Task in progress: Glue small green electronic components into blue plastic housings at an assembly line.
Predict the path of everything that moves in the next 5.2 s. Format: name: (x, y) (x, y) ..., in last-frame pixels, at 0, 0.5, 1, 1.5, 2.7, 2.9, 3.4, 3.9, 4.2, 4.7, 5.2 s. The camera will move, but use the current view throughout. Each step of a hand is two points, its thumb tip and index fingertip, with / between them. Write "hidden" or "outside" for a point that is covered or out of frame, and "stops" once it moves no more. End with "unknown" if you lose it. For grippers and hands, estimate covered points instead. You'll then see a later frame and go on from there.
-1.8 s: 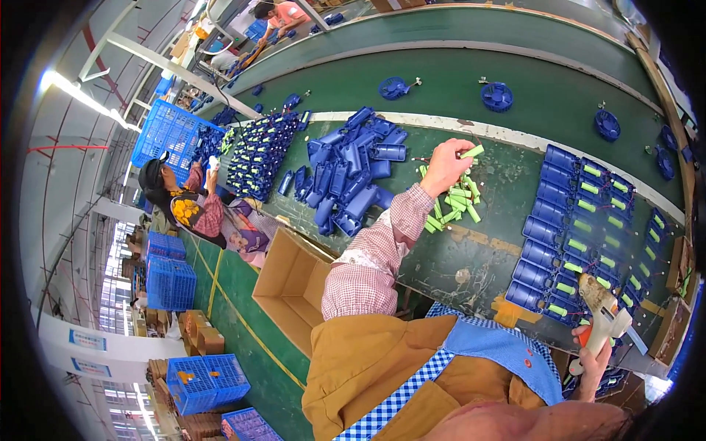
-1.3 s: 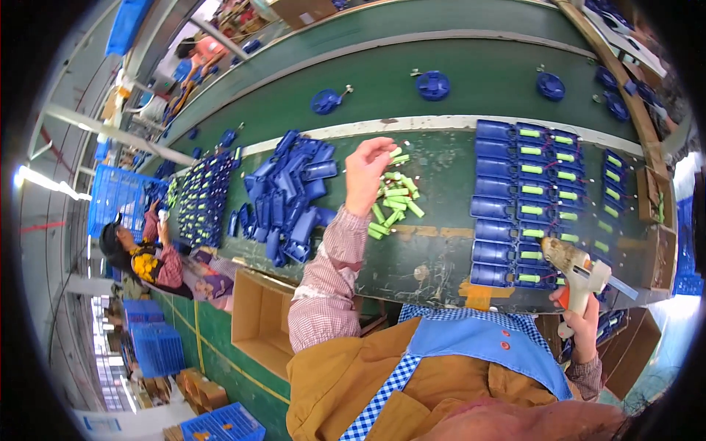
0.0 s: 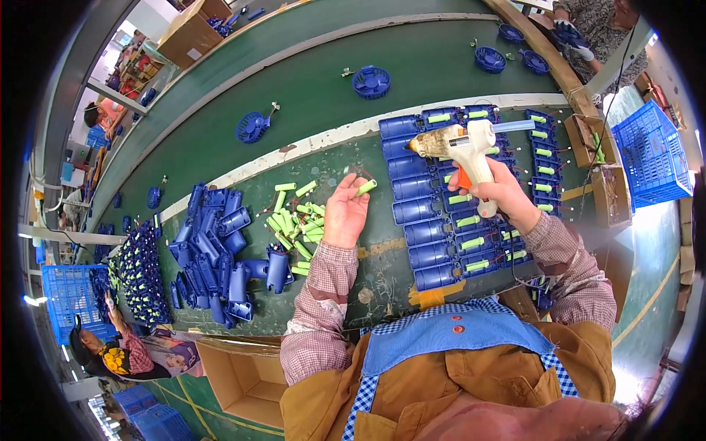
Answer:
white hot glue gun: (463, 148) (447, 127) (432, 123) (446, 126) (452, 128) (454, 132) (467, 127) (457, 135) (464, 138) stops
green battery with wire: (366, 187) (362, 172) (361, 142) (391, 124) (397, 129) (398, 133) stops
green battery with wire: (285, 186) (285, 186) (285, 186) (285, 186) (285, 186) (285, 186) (286, 187) (287, 187) (258, 174) (259, 193) (317, 207)
left hand: (353, 187)/(354, 174) (354, 178)/(356, 171) (361, 149)/(357, 146) (394, 130)/(386, 125) (394, 136)/(389, 121) (391, 139)/(387, 127) (321, 134)/(318, 123) (281, 188)/(286, 182) (256, 182)/(255, 168) (253, 203)/(247, 197) (309, 218)/(303, 211)
right hand: (475, 192)/(455, 167) (457, 168)/(440, 147) (440, 163)/(436, 152) (453, 167)/(447, 153) (454, 171)/(448, 157) (456, 175)/(449, 160) (472, 171)/(456, 147) (464, 185)/(451, 165) stops

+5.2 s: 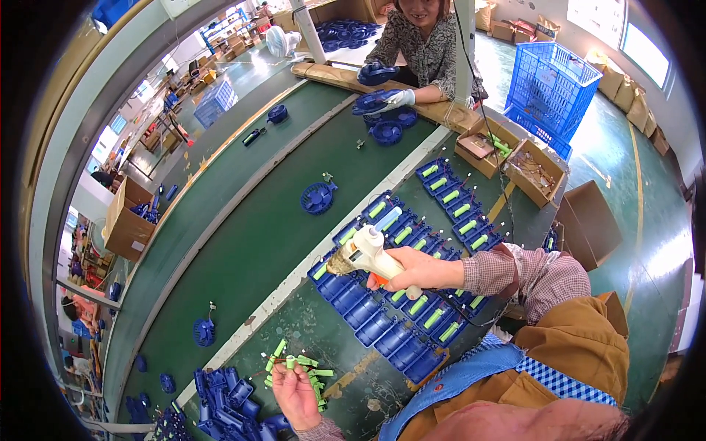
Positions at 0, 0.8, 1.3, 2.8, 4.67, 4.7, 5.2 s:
white hot glue gun: (365, 252) (369, 253) (369, 253) (372, 254) (385, 253) (383, 253) (363, 265)
green battery with wire: (290, 363) (319, 353) (323, 350) (324, 347) (317, 332) (316, 332) (315, 301)
left hand: (291, 371)/(283, 368) (316, 358)/(314, 362) (322, 355)/(319, 361) (324, 351)/(321, 344) (320, 339)/(316, 333) (319, 338)/(315, 332) (315, 307)/(313, 304)
right hand: (389, 291)/(369, 276) (391, 290)/(376, 278) (393, 291)/(374, 279) (393, 291)/(377, 280) (405, 291)/(387, 278) (404, 290)/(386, 278) (388, 295)/(374, 287)

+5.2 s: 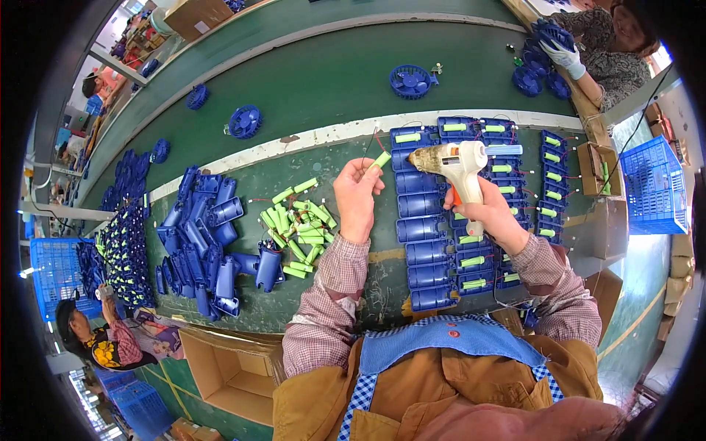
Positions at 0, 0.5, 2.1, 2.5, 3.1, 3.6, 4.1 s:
white hot glue gun: (459, 164) (469, 165) (483, 171) (481, 172) (470, 177) (482, 184) (464, 192)
green battery with wire: (379, 162) (406, 152) (412, 157) stops
green battery with wire: (282, 195) (282, 195) (282, 195) (286, 190) (249, 191) (342, 189) (387, 182)
left hand: (376, 168)/(375, 163) (403, 158)/(399, 151) (267, 218)/(265, 213) (281, 196)/(282, 189) (249, 199)/(245, 194) (332, 198)/(327, 204) (385, 186)/(384, 181)
right hand: (460, 210)/(451, 192) (466, 210)/(463, 195) (484, 217)/(471, 188) (481, 218)/(469, 190) (466, 226)/(457, 203) (478, 232)/(470, 211) (465, 237)/(460, 220)

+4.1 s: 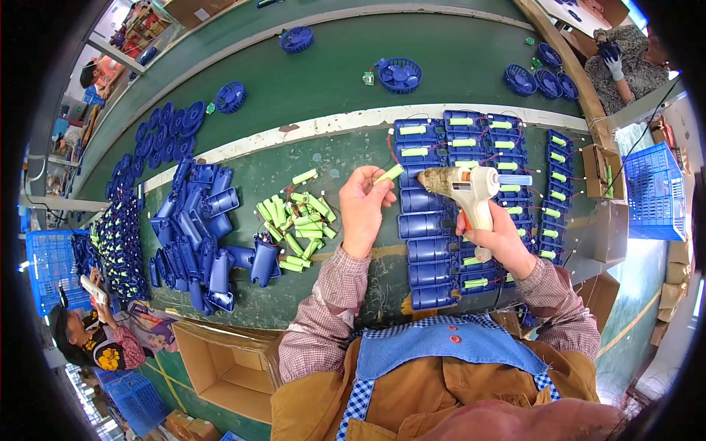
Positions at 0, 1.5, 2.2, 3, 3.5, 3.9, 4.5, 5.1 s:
white hot glue gun: (469, 189) (485, 190) (490, 191) (504, 205) (481, 210) (472, 216) (490, 228) (485, 228)
green battery with wire: (389, 175) (420, 175) stops
green battery with wire: (304, 176) (304, 176) (307, 172) (284, 175) (330, 201) (383, 204) (420, 200) (420, 198)
left hand: (386, 179)/(386, 174) (414, 178)/(411, 172) (299, 173)/(303, 164) (276, 170)/(278, 168) (324, 209)/(317, 205) (382, 209)/(378, 201) (418, 204)/(413, 196) (417, 203)/(412, 198)
right hand: (469, 235)/(464, 217) (476, 235)/(475, 220) (486, 238)/(476, 214) (496, 251)/(485, 224) (478, 259)/(470, 233) (469, 262)/(466, 243) (482, 271)/(479, 254) (477, 273)/(477, 258)

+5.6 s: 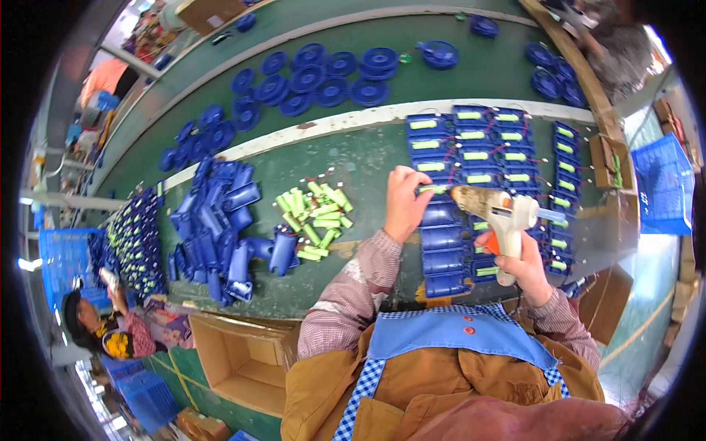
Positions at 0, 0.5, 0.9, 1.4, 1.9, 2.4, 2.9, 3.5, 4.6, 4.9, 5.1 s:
white hot glue gun: (505, 215) (512, 221) (509, 217) (509, 216) (511, 219) (511, 220) (514, 224) stops
green battery with wire: hidden hidden hidden hidden hidden hidden hidden (321, 189) (314, 177) (278, 186) (306, 188)
left hand: (429, 194)/(426, 184) (414, 185)/(411, 177) (411, 184)/(407, 176) (415, 185)/(411, 176) (414, 186)/(410, 177) (414, 184)/(412, 175) (418, 185)/(415, 176) (427, 182)/(421, 172) (315, 187)/(310, 176) (291, 193)/(275, 179) (308, 196)/(300, 183)
right hand: (501, 262)/(490, 231) (500, 263)/(492, 231) (497, 259)/(488, 227) (502, 261)/(492, 228) (500, 262)/(492, 229) (502, 265)/(492, 230) (504, 269)/(495, 233) (518, 263)/(505, 229) stops

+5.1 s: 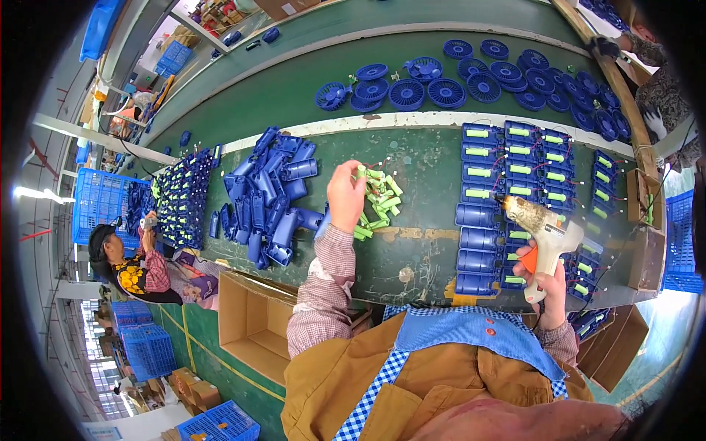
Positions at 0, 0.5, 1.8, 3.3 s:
left hand: (362, 178)/(357, 164) (365, 179)/(362, 169) (381, 192)/(381, 186) (353, 179)/(350, 179)

